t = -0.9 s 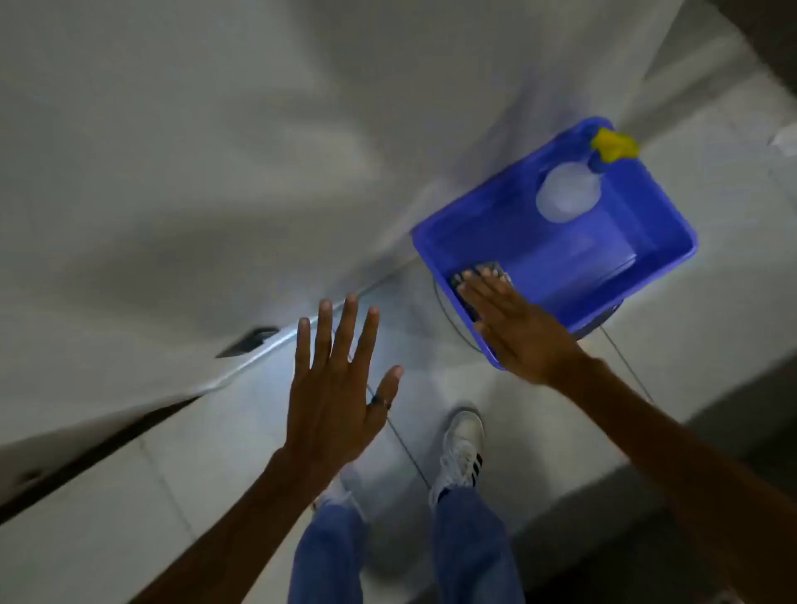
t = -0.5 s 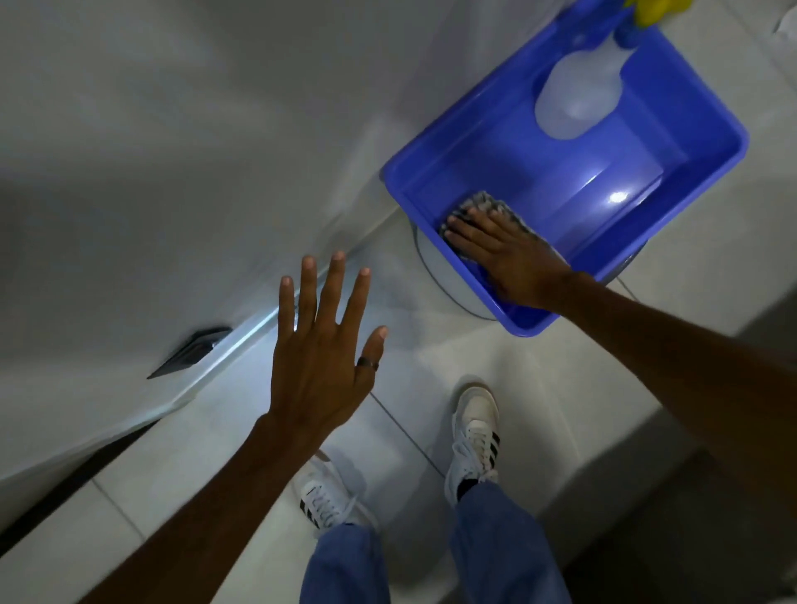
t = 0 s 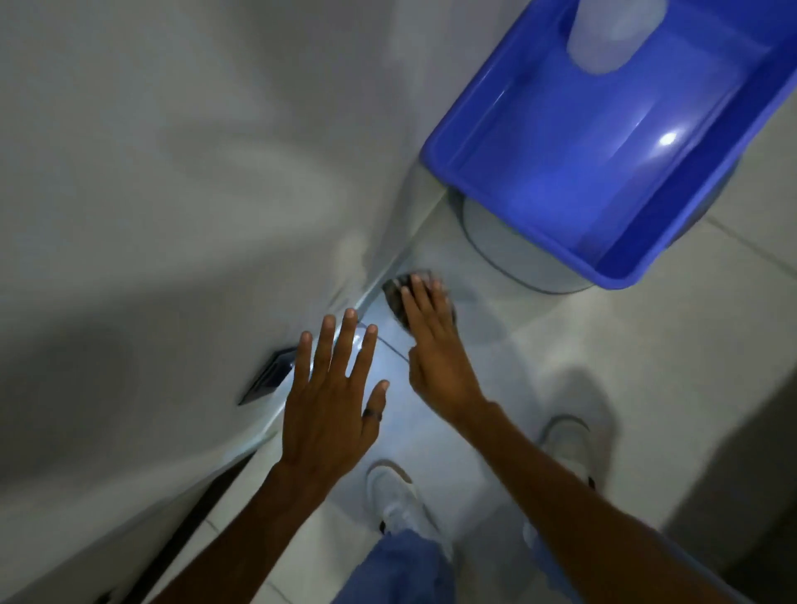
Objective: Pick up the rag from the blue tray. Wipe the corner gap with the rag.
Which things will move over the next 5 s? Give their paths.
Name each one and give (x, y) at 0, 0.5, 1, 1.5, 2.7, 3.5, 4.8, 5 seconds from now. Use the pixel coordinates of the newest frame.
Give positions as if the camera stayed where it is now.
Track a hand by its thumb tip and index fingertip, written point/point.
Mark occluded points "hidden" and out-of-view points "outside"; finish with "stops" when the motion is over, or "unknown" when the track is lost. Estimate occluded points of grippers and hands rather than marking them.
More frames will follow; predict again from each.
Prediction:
grey striped rag: (410, 296) (423, 266) (362, 319) (424, 226) (420, 232) (304, 390) (392, 266) (416, 237)
left hand: (385, 376)/(362, 320) (369, 299)/(367, 257) (341, 313)/(352, 277) (349, 301)/(363, 266) (355, 302)/(370, 268) (305, 353)/(310, 319) (336, 318)/(353, 280) (350, 309)/(367, 269)
right hand: (425, 346)/(411, 289) (419, 283)/(436, 252) (339, 334)/(366, 309) (408, 242)/(428, 228) (403, 242)/(424, 225) (278, 413)/(310, 377) (380, 279)/(394, 258) (404, 249)/(423, 231)

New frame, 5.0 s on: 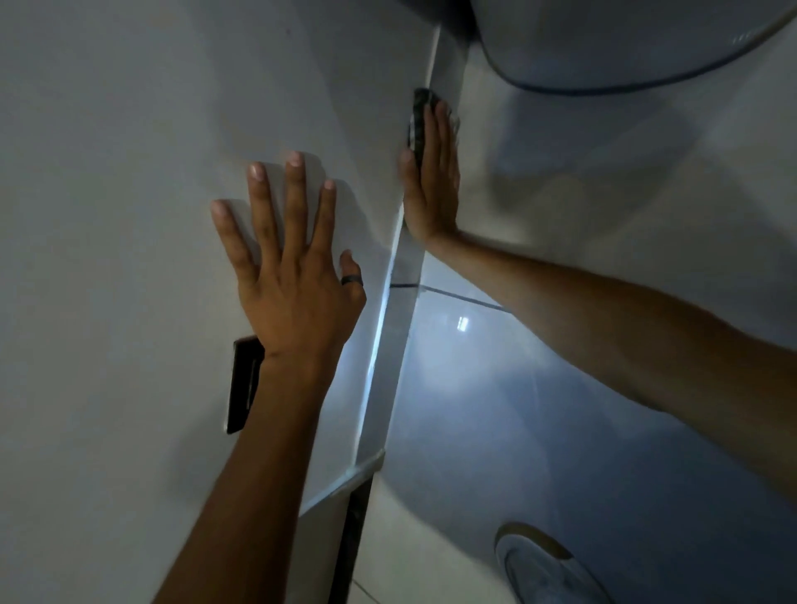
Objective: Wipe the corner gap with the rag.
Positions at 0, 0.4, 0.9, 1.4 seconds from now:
grey striped rag: (426, 121) (387, 325) (415, 180) (407, 206)
left hand: (344, 248)/(322, 167) (328, 242)/(306, 165) (337, 240)/(303, 163) (332, 246)/(299, 171)
right hand: (408, 141)/(433, 109) (362, 354)/(386, 308) (395, 200)/(421, 162) (390, 228)/(414, 186)

